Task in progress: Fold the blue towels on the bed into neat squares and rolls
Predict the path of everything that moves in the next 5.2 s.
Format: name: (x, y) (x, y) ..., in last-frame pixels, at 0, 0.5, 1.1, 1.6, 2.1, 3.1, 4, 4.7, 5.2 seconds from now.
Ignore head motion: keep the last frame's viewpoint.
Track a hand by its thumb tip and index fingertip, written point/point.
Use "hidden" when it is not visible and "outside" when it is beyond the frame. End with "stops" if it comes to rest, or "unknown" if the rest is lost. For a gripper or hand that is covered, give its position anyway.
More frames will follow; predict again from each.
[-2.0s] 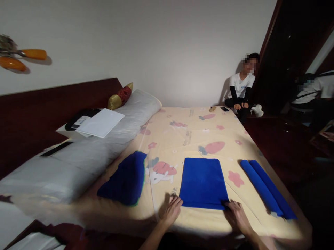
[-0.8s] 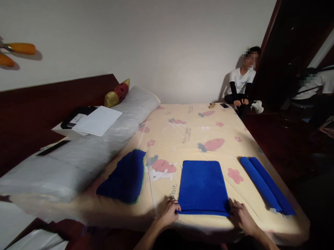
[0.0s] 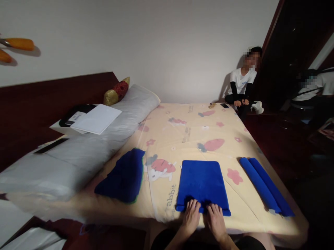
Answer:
left hand: (195, 211)/(200, 204) (191, 208)/(195, 203) (195, 207)/(199, 203) (188, 205)/(191, 197) (175, 203)/(176, 193) (181, 210)/(187, 205) (192, 208)/(198, 203) (198, 210)/(203, 201) (192, 207)/(198, 197)
right hand: (211, 216)/(206, 207) (216, 215)/(208, 206) (212, 214)/(206, 204) (216, 209)/(214, 199) (224, 207)/(223, 197) (223, 212)/(215, 206) (213, 212)/(205, 205) (204, 211)/(200, 201) (210, 209)/(207, 199)

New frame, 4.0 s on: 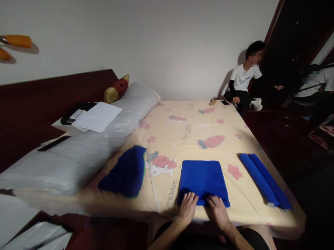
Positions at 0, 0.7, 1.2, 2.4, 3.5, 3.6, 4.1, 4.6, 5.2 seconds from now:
left hand: (193, 201)/(198, 197) (198, 204)/(203, 195) (193, 201)/(198, 191) (185, 200)/(189, 196) (196, 202)/(201, 191) (199, 202)/(203, 191) (184, 202)/(187, 194) (188, 197)/(192, 190) (197, 202)/(200, 193)
right hand: (213, 206)/(205, 199) (204, 205)/(201, 195) (210, 203)/(207, 193) (222, 201)/(219, 198) (204, 202)/(201, 193) (203, 202)/(200, 192) (224, 207)/(217, 196) (220, 198)/(216, 193) (205, 203)/(202, 193)

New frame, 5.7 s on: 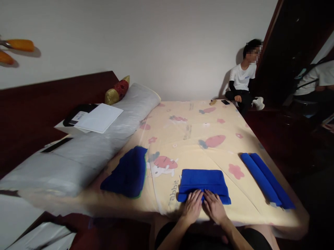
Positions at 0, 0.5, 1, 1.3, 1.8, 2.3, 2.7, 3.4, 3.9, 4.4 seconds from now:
left hand: (199, 201)/(202, 192) (185, 199)/(188, 190) (184, 196)/(184, 187) (188, 201)/(191, 194) (190, 197)/(193, 194) (194, 201)/(198, 191) (194, 201)/(199, 190) (198, 198)/(200, 189) (182, 195)/(183, 187) (188, 197)/(192, 190)
right hand: (205, 201)/(202, 192) (217, 199)/(216, 191) (223, 197)/(224, 188) (224, 206)/(218, 196) (220, 200)/(217, 196) (209, 199)/(208, 190) (207, 199)/(205, 191) (207, 198)/(206, 190) (225, 197)/(223, 189) (223, 199)/(217, 192)

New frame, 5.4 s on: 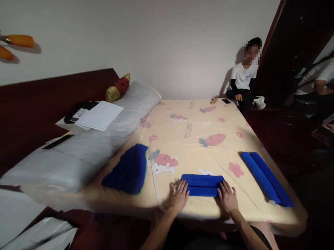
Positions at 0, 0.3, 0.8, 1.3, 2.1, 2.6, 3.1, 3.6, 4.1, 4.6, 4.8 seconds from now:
blue towel: (202, 185) (203, 184) (203, 185) (204, 188) (203, 186) (202, 183) (203, 185) (203, 183) (211, 184) (216, 198) (223, 198)
left hand: (188, 191)/(189, 183) (202, 192)/(202, 182) (187, 196)/(190, 188) (188, 191)/(191, 185) (192, 192)/(195, 180) (189, 186)/(192, 176) (192, 189)/(194, 177) (186, 186)/(190, 176) (197, 198)/(201, 188) unknown
right hand: (219, 190)/(219, 183) (207, 190)/(206, 182) (225, 198)/(221, 189) (224, 192)/(220, 188) (217, 194)/(213, 182) (220, 190)/(213, 177) (215, 190)/(212, 178) (220, 190)/(215, 178) (218, 182)/(217, 175) (213, 200)/(220, 196) (225, 196)/(230, 190)

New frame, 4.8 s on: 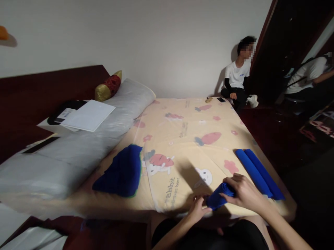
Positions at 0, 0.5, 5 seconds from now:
blue towel: (219, 197) (254, 167) hidden
left hand: (209, 210)/(209, 197) (207, 209)/(211, 202) (130, 189)/(129, 185)
right hand: (220, 194)/(225, 188) (262, 158)/(265, 153) unknown

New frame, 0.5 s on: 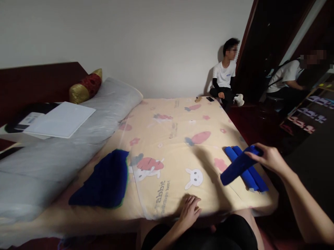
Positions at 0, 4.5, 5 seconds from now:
blue towel: (104, 180) (102, 181) (97, 180)
left hand: (198, 210)/(202, 202) (115, 200)/(114, 195) (81, 163)/(87, 165)

